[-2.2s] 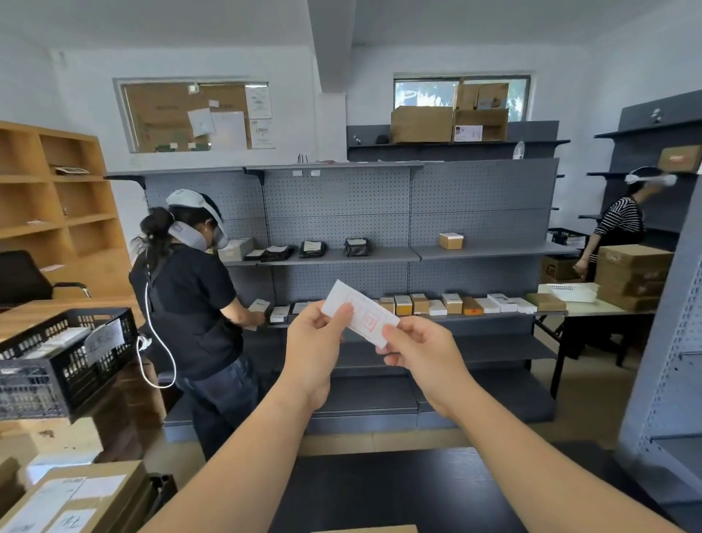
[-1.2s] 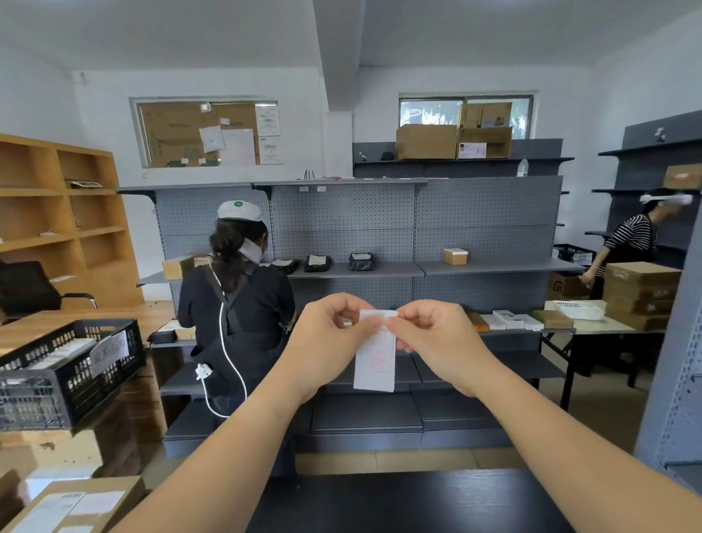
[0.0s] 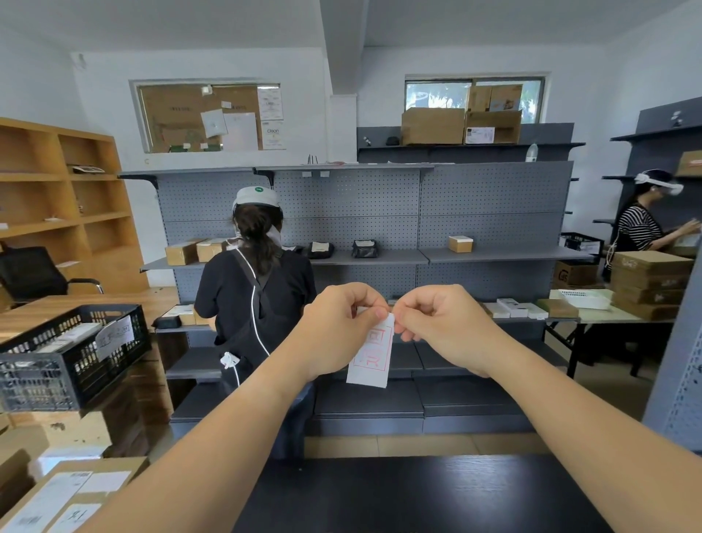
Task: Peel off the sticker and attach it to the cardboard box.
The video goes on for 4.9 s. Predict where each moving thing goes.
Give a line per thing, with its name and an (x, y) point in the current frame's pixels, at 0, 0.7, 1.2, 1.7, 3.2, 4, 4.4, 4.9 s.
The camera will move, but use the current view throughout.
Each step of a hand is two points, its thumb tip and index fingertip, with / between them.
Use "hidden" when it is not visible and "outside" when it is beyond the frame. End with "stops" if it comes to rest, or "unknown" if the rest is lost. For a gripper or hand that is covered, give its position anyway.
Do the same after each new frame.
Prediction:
white sticker with red stamp: (372, 352) (388, 330) (393, 307) (395, 308) (412, 328) (441, 369) (495, 435) (550, 476)
translucent sticker backing paper: hidden hidden hidden hidden hidden hidden (513, 437) (563, 476)
left hand: (383, 308)/(389, 316) (389, 315)/(393, 322) (390, 319)/(389, 320) (386, 320)/(387, 321) (406, 326)/(412, 336) (433, 365)/(442, 369) (472, 420)/(484, 426) (533, 469)/(543, 475)
right hand: (399, 313)/(392, 323) (398, 313)/(391, 321) (398, 316)/(391, 321) (397, 316)/(393, 320) (416, 333)/(409, 340) (448, 374)/(441, 373) (527, 451)/(521, 453) (557, 468)/(558, 486)

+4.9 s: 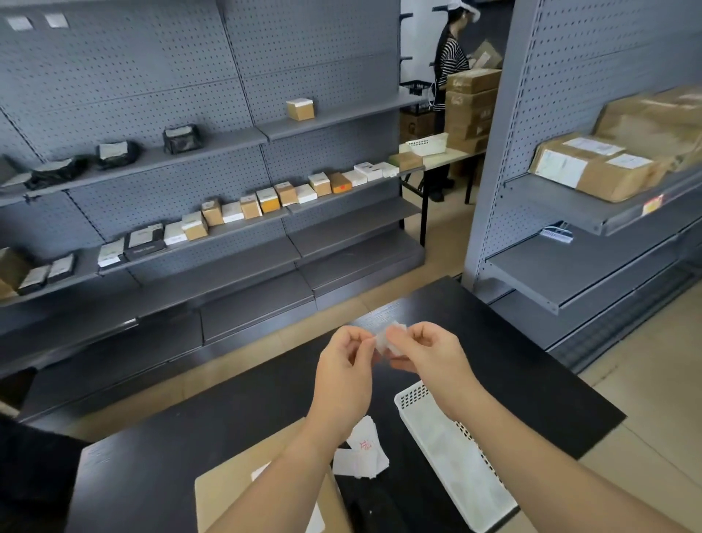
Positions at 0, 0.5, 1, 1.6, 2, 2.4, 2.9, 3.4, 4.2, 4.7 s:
white sticker with red stamp: (385, 341) (345, 334) (350, 339) (365, 351) (375, 353) (380, 357) (405, 378) (422, 404) (420, 432) (423, 423)
translucent sticker backing paper: (396, 335) hidden hidden hidden hidden hidden (430, 370) (453, 395) (450, 438) hidden
left hand: (369, 341)/(377, 343) (329, 347)/(339, 347) (360, 331)/(358, 338) (361, 350)/(368, 346) (360, 346)/(369, 341) (377, 340)/(379, 344) (391, 376)/(394, 376) (406, 405)/(408, 407) (409, 420)/(415, 422) (408, 420)/(410, 420)
right hand: (390, 330)/(394, 345) (359, 337)/(352, 335) (360, 335)/(354, 349) (363, 345)/(367, 341) (381, 339)/(378, 349) (379, 344)/(380, 350) (439, 366)/(434, 370) (470, 399)/(465, 406) (463, 438)/(465, 436) (445, 451)/(447, 431)

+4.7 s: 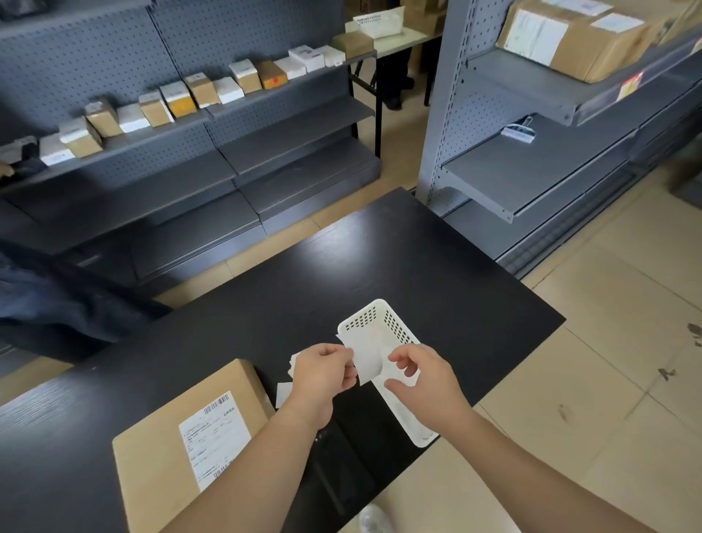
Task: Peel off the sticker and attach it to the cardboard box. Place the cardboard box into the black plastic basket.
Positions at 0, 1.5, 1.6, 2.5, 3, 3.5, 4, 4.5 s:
white sticker with red stamp: (363, 356) (134, 493) (140, 490) (158, 484) (155, 487) (134, 477) outside hidden
flat cardboard box with shipping label: (197, 451) (197, 451) (197, 451) (197, 451) (199, 468) (185, 454) outside hidden
left hand: (347, 355)/(349, 354) (108, 511)/(100, 519) (115, 506)/(107, 517) (133, 507)/(136, 487) (152, 520)/(137, 512) (136, 513)/(115, 499) outside unknown
right hand: (387, 381)/(389, 363) (165, 465)/(173, 467) (169, 466)/(175, 467) (184, 469)/(183, 448) (245, 441)/(275, 401) (236, 425)/(253, 393) outside outside

